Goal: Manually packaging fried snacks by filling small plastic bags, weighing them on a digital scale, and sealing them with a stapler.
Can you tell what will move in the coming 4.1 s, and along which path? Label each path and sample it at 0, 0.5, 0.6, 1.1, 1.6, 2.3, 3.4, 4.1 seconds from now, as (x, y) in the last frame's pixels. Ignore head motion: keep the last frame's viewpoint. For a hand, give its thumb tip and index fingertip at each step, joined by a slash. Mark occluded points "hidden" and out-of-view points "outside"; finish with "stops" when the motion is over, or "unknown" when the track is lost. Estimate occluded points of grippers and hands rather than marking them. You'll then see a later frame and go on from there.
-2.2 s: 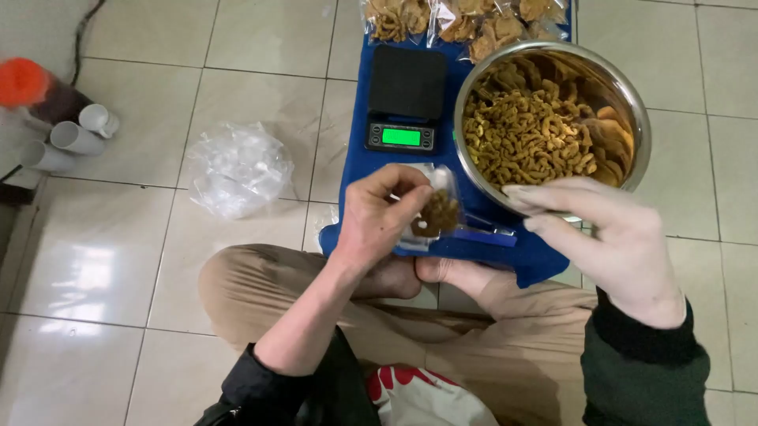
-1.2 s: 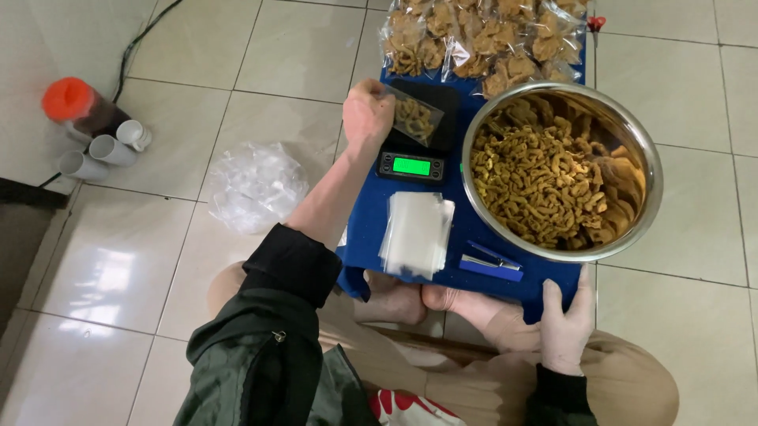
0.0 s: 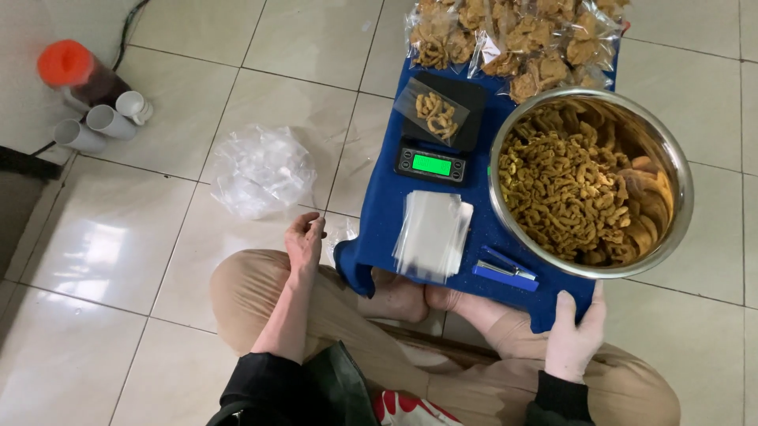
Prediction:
small clear plastic bag of fried snacks: (434, 112) (434, 112) (434, 112) (434, 112) (431, 126) (483, 304) (411, 292) (408, 289)
left hand: (319, 221)/(319, 215) (321, 219)/(318, 215) (321, 217)/(317, 211) (381, 125)/(369, 138) (398, 122)/(398, 124) (465, 305)/(472, 298) (408, 317)/(413, 281) (405, 315)/(409, 280)
right hand: (565, 300)/(596, 280) (565, 301)/(594, 281) (564, 302)/(593, 282) (563, 307)/(594, 286) (561, 313)/(590, 292) (486, 333)/(499, 278) (613, 215)/(607, 211) (584, 238)/(590, 245)

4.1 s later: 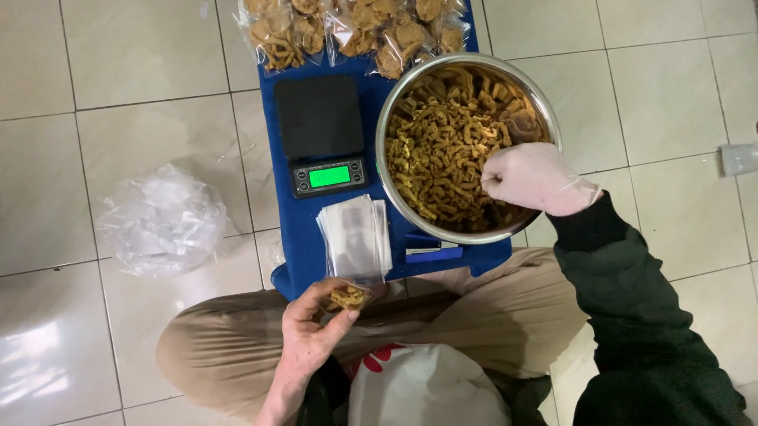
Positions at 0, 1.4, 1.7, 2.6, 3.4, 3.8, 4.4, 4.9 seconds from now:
small clear plastic bag of fried snacks: (349, 296) (419, 258) (424, 256) (431, 257) (419, 249) (424, 247) (432, 255) (425, 246)
left hand: (356, 317)/(348, 284) (416, 280)/(415, 243) (422, 283)/(421, 246) (416, 241)/(427, 234) (403, 231)/(411, 211) (403, 232)/(411, 225) (409, 252)/(410, 241) (404, 238)/(411, 222)
right hand: (494, 178)/(501, 183) (439, 243)/(438, 248) (472, 250)/(446, 219) (455, 225)/(450, 241) (436, 227)/(432, 216) (443, 227)/(444, 214) (463, 240)/(448, 228) (443, 226)/(431, 215)

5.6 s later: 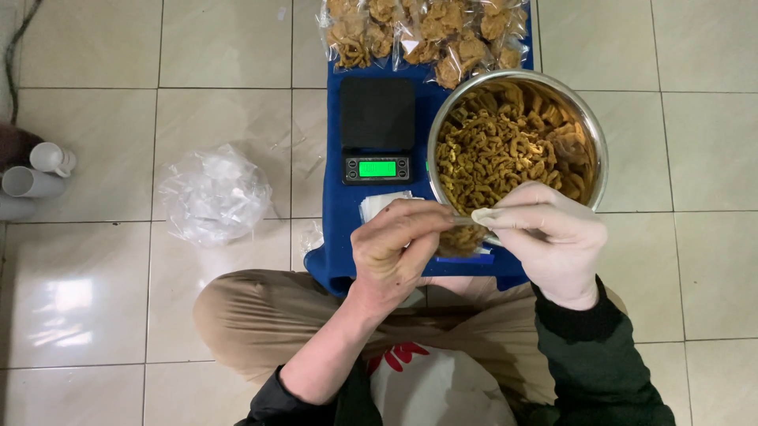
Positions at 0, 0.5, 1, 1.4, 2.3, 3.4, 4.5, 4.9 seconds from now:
small clear plastic bag of fried snacks: (462, 237) (457, 244) (458, 233) (454, 241) (417, 236) hidden hidden (444, 228)
blue stapler: hidden hidden hidden hidden (455, 246) (499, 236) stops
left hand: (438, 222)/(454, 222) (429, 220)/(449, 224) (443, 216)/(447, 200) (441, 223)/(447, 217) (405, 220)/(412, 219) (450, 218)/(455, 215) (456, 221)/(465, 216) (438, 218)/(442, 217)
right hand: (491, 214)/(490, 226) (489, 224)/(485, 224) (473, 220)/(480, 202) (480, 225)/(480, 191) (453, 271)/(458, 224) (512, 241)/(498, 201) (498, 230)/(495, 206) (498, 231)/(494, 205)

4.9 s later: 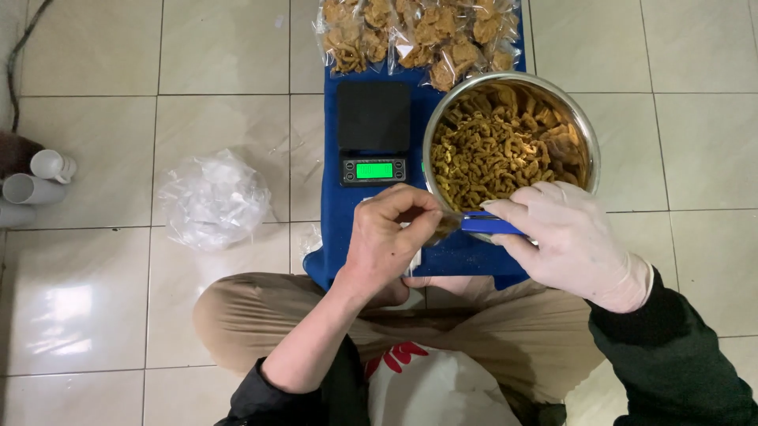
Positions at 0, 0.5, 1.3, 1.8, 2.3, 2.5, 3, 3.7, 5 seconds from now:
small clear plastic bag of fried snacks: (441, 226) hidden hidden (417, 230) (413, 229) (415, 226) (445, 235) (342, 76) outside
blue stapler: (494, 224) (489, 228) (485, 225) (461, 282) (450, 252) (462, 248) stops
left hand: (435, 216)/(439, 214) (441, 222)/(449, 217) (433, 220)/(440, 216) (405, 201)/(409, 198) (404, 207)/(406, 203) (398, 206)/(401, 205) (414, 217)/(417, 211) (324, 85)/(322, 71) outside
right hand: (495, 228)/(489, 202) (494, 240)/(483, 207) (489, 244)/(481, 199) (461, 298)/(446, 263) (454, 263)/(450, 235) (474, 271)/(461, 243) (456, 256)/(455, 224) (460, 289)/(451, 267) unknown

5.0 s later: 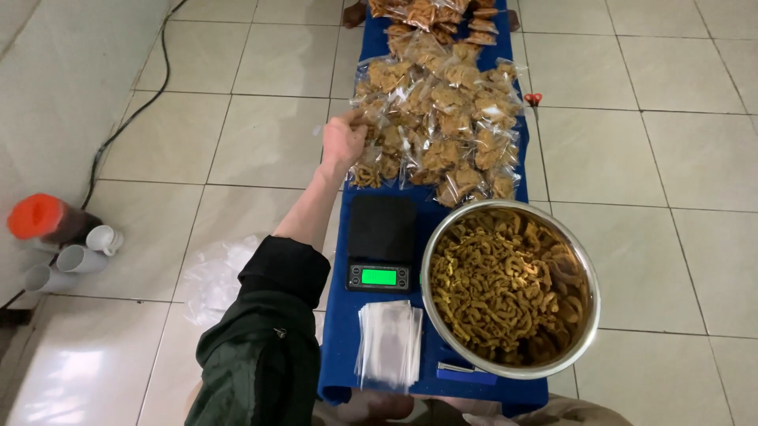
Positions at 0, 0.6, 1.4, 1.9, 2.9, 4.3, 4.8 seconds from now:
small clear plastic bag of fried snacks: (373, 125) (357, 145) hidden hidden hidden hidden hidden
left hand: (365, 128)/(365, 117) (325, 179)/(325, 173) (377, 406)/(379, 379) (364, 380)/(364, 374) (398, 409)/(385, 375) (394, 385)/(395, 383) (384, 418)/(378, 424)

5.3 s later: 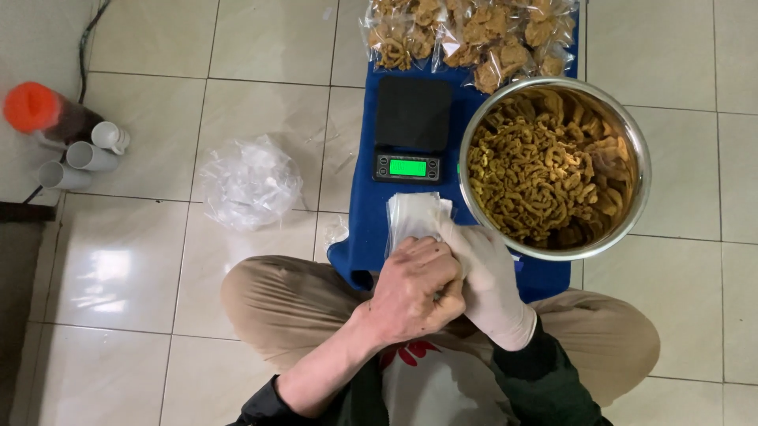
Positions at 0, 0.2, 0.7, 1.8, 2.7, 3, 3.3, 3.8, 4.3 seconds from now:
left hand: (456, 269)/(446, 293) (456, 256)/(444, 290) (419, 250)/(434, 250) (458, 271)/(463, 262) (437, 229)/(439, 230) (460, 245)/(461, 231) (455, 236)/(459, 238) (460, 259)/(464, 266) (426, 243)/(433, 241)
right hand: (448, 248)/(441, 215) (455, 346)/(440, 235) (428, 250)/(433, 203) (435, 253)/(428, 215) (431, 272)/(423, 228) (500, 351)/(478, 211) (498, 335)/(470, 211) (504, 327)/(482, 218) (426, 309)/(443, 231)

